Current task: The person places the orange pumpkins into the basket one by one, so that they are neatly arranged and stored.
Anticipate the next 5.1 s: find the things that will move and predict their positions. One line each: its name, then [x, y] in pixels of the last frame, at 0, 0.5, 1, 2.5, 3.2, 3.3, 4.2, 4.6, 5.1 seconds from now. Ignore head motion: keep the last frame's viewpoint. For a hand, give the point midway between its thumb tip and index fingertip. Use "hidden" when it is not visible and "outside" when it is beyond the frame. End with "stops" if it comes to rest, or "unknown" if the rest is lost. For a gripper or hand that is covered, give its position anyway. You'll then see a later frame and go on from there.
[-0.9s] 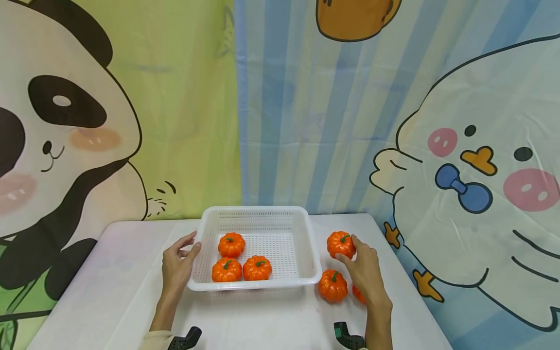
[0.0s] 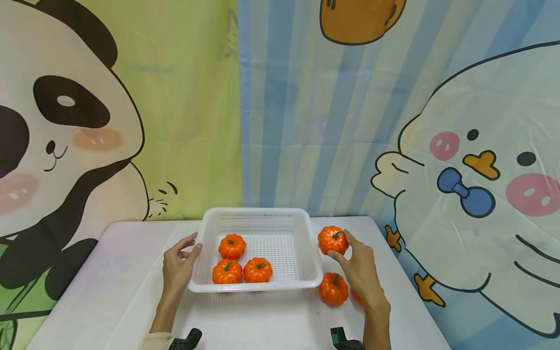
small orange pumpkin: [333, 241] [321, 238] [306, 238] [278, 239] [269, 241] [268, 240] [264, 237] [263, 240] [260, 243]
right hand: [336, 243] [323, 239] [307, 239] [278, 238] [268, 240] [267, 240] [263, 238] [262, 240] [260, 244]

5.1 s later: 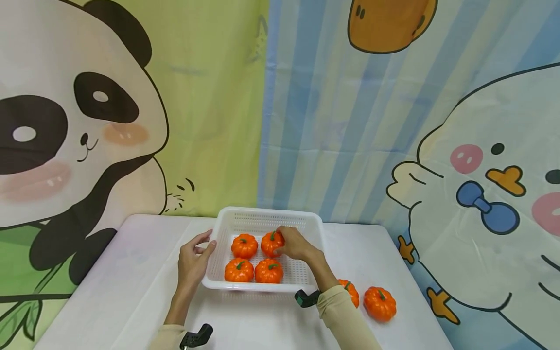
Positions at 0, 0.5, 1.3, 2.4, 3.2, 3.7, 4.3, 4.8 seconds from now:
right hand: [272, 245] [270, 248] [276, 242] [310, 238] [329, 247] [340, 253] [353, 263] [366, 271]

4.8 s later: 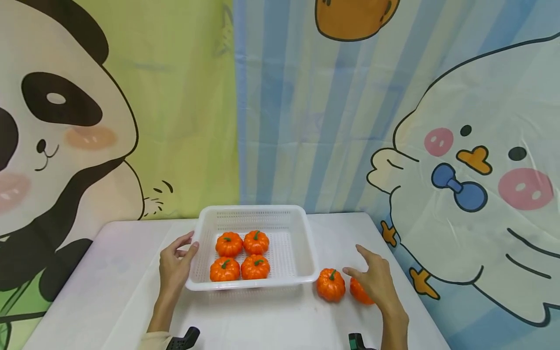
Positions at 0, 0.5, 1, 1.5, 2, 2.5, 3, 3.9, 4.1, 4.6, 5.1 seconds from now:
small orange pumpkin: [364, 289] [364, 289] [364, 289] [364, 287] [364, 287] [365, 286] [365, 285] [369, 278] [369, 277] [368, 274] [363, 271]
right hand: [349, 259] [361, 271] [362, 278] [362, 283] [362, 283] [362, 283] [363, 281] [368, 275] [367, 275] [366, 272] [360, 268]

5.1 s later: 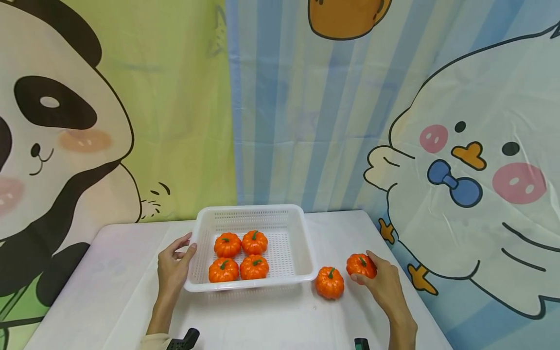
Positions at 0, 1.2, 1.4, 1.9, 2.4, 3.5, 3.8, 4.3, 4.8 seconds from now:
small orange pumpkin: [361, 268] [359, 265] [359, 265] [357, 263] [354, 260] [340, 254] [338, 253] [333, 251] [324, 249]
right hand: [358, 265] [357, 262] [356, 263] [355, 260] [351, 258] [338, 251] [335, 250] [330, 249] [321, 247]

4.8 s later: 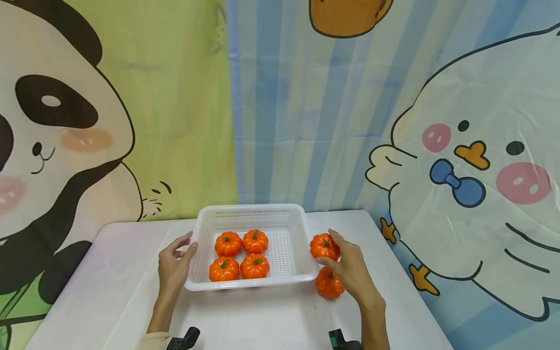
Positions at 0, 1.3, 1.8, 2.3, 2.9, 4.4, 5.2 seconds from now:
small orange pumpkin: [325, 249] [296, 249] [288, 254] [285, 258] [283, 261] stops
right hand: [321, 247] [292, 248] [283, 252] [280, 257] stops

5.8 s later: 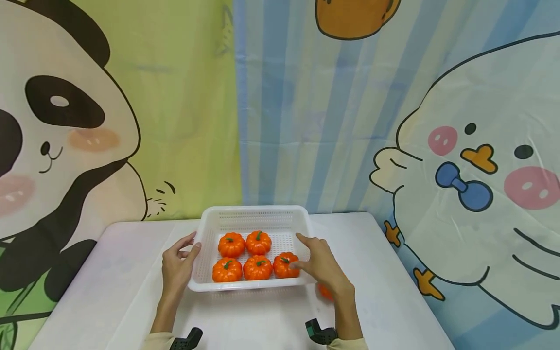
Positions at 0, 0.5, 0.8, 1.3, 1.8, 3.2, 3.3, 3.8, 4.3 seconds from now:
right hand: [291, 252] [305, 251] [318, 251] [333, 257] [333, 269] [330, 283] stops

